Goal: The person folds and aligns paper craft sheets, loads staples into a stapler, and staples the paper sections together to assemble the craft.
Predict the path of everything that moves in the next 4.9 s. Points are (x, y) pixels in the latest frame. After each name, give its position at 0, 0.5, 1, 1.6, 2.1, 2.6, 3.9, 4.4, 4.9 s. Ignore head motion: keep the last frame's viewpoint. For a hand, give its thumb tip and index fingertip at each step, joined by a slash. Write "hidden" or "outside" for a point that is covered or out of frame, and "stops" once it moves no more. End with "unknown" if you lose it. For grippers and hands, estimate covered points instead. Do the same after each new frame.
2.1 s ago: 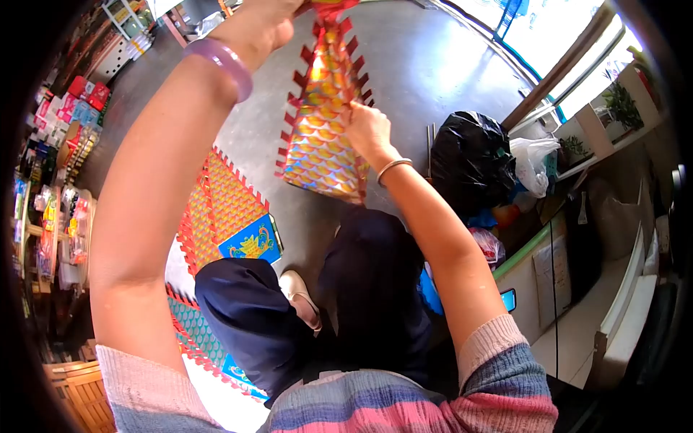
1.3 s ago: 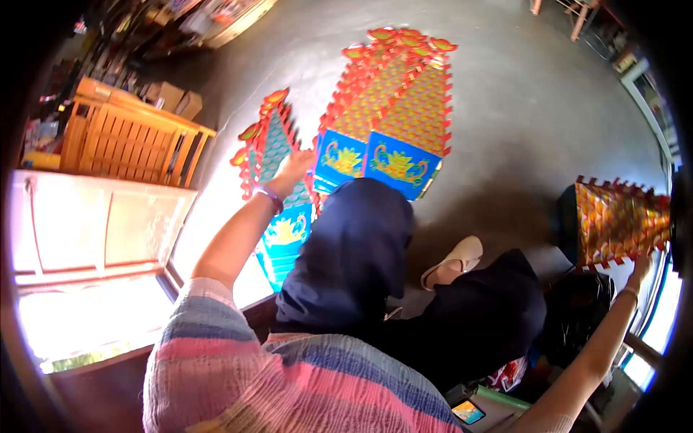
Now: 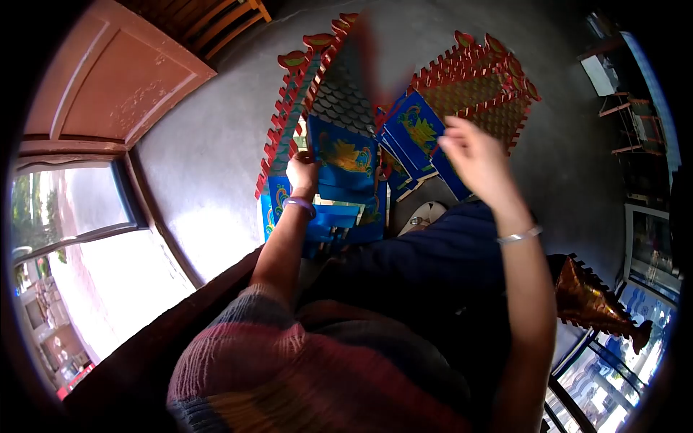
green and blue folded paper sheet: (343, 119) (372, 125) (385, 156) (376, 138) (407, 137) (555, 130) (517, 176) (514, 175) (546, 226)
green and blue folded paper sheet: (306, 135) (331, 136) (333, 142) (327, 148) (338, 137) (342, 129) (364, 151) (363, 160) (374, 136)
left hand: (319, 161)/(310, 155) (383, 188)/(372, 182) (314, 176)/(291, 168) (300, 157)/(297, 156) (303, 153)/(303, 151) (322, 149)/(322, 145) (341, 154)/(346, 145) (311, 141)/(322, 133) (333, 149)/(346, 137)
right hand: (445, 140)/(451, 122) (370, 158)/(377, 159) (409, 153)/(415, 151) (397, 145)/(407, 150) (434, 129)/(438, 138) (589, 167)/(591, 165) (520, 256)/(520, 255) (512, 261)/(512, 262) (565, 268)/(566, 271)

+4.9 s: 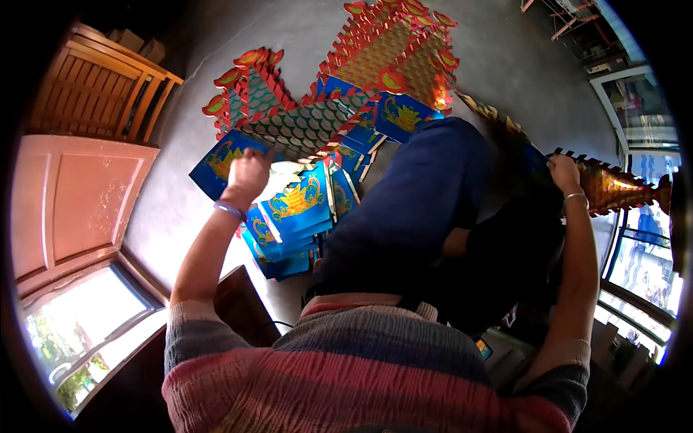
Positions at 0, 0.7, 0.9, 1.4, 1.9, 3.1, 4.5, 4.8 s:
green and blue folded paper sheet: (507, 132) (478, 140) (504, 156) (595, 156) (561, 100) (492, 159) (443, 168) (442, 172)
green and blue folded paper sheet: (292, 135) (258, 137) (289, 134) (484, 80) (469, 92) (526, 216) (334, 225) (337, 226)
left hand: (262, 164)/(270, 148) (240, 94)/(235, 101) (281, 69)/(286, 77) (526, 53)/(541, 11) (538, 82)/(523, 47) (437, 221)/(457, 209) (404, 213)/(391, 198) (403, 213)/(391, 200)
right hand: (550, 163)/(553, 166) (520, 218)/(519, 221) (554, 206)/(551, 208) (586, 158)/(585, 174) (520, 110)/(522, 108) (517, 188)/(514, 187) (439, 233)/(430, 230) (435, 234)/(430, 230)

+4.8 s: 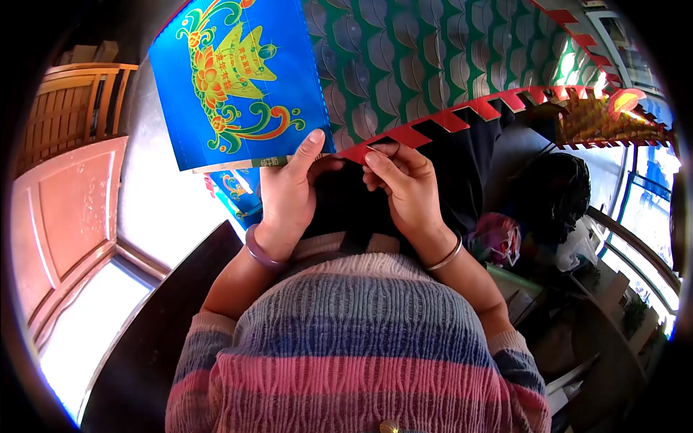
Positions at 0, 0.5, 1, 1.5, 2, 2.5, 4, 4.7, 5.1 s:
green and blue folded paper sheet: (368, 74) (369, 75) (372, 74) (364, 60) (378, 73) (375, 66) (334, 71) (326, 63) (322, 61)
green and blue folded paper sheet: (238, 166) (242, 164) (249, 163) (251, 166) (275, 159) (253, 158) (242, 163) (196, 158) (202, 158)
white plier stapler: (508, 170) (508, 170) (508, 170) (508, 170) (474, 164) (498, 171) (387, 179) (469, 157) (516, 103)
left hand: (317, 133)/(307, 121) (317, 133)/(309, 122) (332, 139)/(323, 129) (329, 141)/(323, 132) (331, 142)/(322, 129) (328, 139)/(320, 127) (316, 140)/(318, 138) (266, 136)/(263, 129) (243, 138)/(242, 130)
right hand: (373, 155)/(368, 151) (375, 152)/(368, 151) (378, 150)/(371, 149) (461, 164)/(448, 159) (451, 170)/(469, 183) (498, 177)/(489, 170) (381, 227)/(395, 207) (452, 213)/(443, 184) (493, 135)/(483, 97)

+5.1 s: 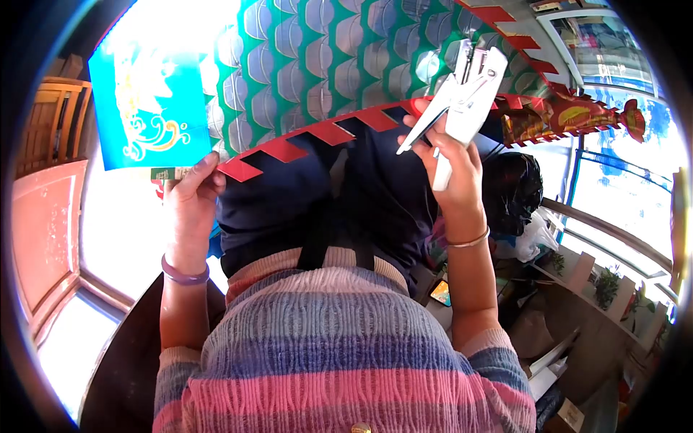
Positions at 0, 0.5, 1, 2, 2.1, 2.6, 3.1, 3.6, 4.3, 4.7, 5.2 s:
green and blue folded paper sheet: (281, 78) (318, 75) (302, 78) (296, 80) (293, 81) (287, 80) (299, 81) (305, 65) (424, 54) stops
green and blue folded paper sheet: (168, 173) (521, 132) (516, 132) (515, 130) (514, 128) (512, 129) (516, 131) (521, 132) outside stops
white plier stapler: (460, 106) (454, 121) (443, 117) (411, 156) (407, 151) (402, 149) (382, 206) (442, 130) (414, 77) (435, 74) (373, 96)
left hand: (205, 155)/(203, 147) (354, 130)/(354, 125) (354, 122)/(345, 126) (354, 125)/(343, 128) (353, 125)/(342, 129) (351, 123)/(340, 128) (356, 118)/(348, 124) (357, 121)/(348, 123) (391, 33)/outside outside (355, 48)/(343, 14)
right hand: (440, 136)/(429, 104) (426, 156)/(425, 114) (417, 158)/(416, 114) (396, 201)/(402, 185) (393, 196)/(400, 183) (390, 191)/(403, 182) (392, 252)/(400, 201) (431, 195)/(440, 134) (412, 130)/(422, 74) (414, 132)/(424, 76) (445, 123)/(466, 80)

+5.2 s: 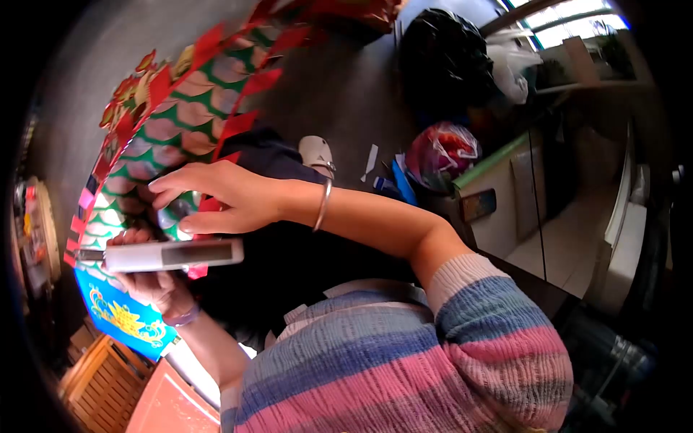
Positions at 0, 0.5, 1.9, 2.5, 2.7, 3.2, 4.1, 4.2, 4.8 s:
white plier stapler: (168, 257) (174, 266) (174, 268) (174, 271) (173, 271) (173, 270) (160, 286) (158, 290) (154, 289)
small blue staple box: (383, 186) (383, 186) (380, 172) (365, 184) (359, 181) (359, 181) hidden hidden hidden
blue and white staple box: hidden hidden hidden hidden hidden (403, 161) (113, 238) (107, 253) (113, 241)
left hand: (132, 258)/(115, 238) (116, 244)/(120, 248) (116, 243)/(118, 250) (110, 253)/(115, 254) (112, 253)/(115, 252) (115, 249)/(116, 255) (110, 252)/(127, 229) (107, 258)/(124, 237) (105, 262)/(119, 229)
right hand: (190, 231)/(156, 190) (379, 174)/(378, 176) (378, 189)/(389, 178) (367, 188)/(369, 183) (391, 168)/(392, 164) (398, 167)/(403, 159) (128, 246)/(91, 202) (122, 255)/(85, 225) (116, 229)/(102, 221)

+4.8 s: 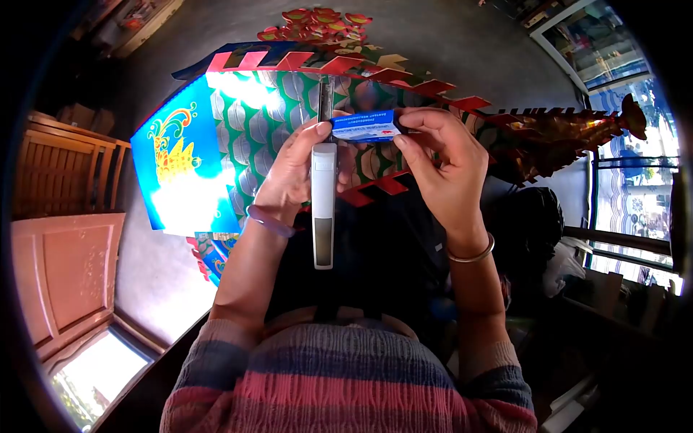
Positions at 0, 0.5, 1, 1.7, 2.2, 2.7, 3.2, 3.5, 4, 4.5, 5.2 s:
white plier stapler: (324, 189) (328, 200) (338, 206) (332, 192) (332, 191) (338, 190) (353, 192) (353, 190) (347, 192) (345, 196) (342, 198)
blue and white staple box: (365, 127) (370, 132) (376, 144) (369, 145) (370, 149) (371, 156) (374, 156) (376, 157) (377, 158) (383, 156) (381, 154)
left hand: (321, 119)/(353, 121) (322, 124)/(346, 124) (336, 126)/(359, 128) (333, 125)/(361, 127) (331, 123)/(360, 125) (336, 129)/(361, 121) (353, 135)/(359, 119) (352, 136)/(361, 120) (347, 135)/(365, 117) (346, 138)/(367, 116) (344, 141)/(366, 118)
right hand: (401, 135)/(409, 119) (416, 149)/(426, 132) (421, 167)/(439, 160) (408, 170)/(422, 156) (415, 179)/(417, 168) (403, 185)/(411, 169) (388, 195)/(389, 177) (398, 192)/(390, 177) (409, 186)/(401, 177) (424, 188)/(425, 168) (429, 192)/(434, 170)

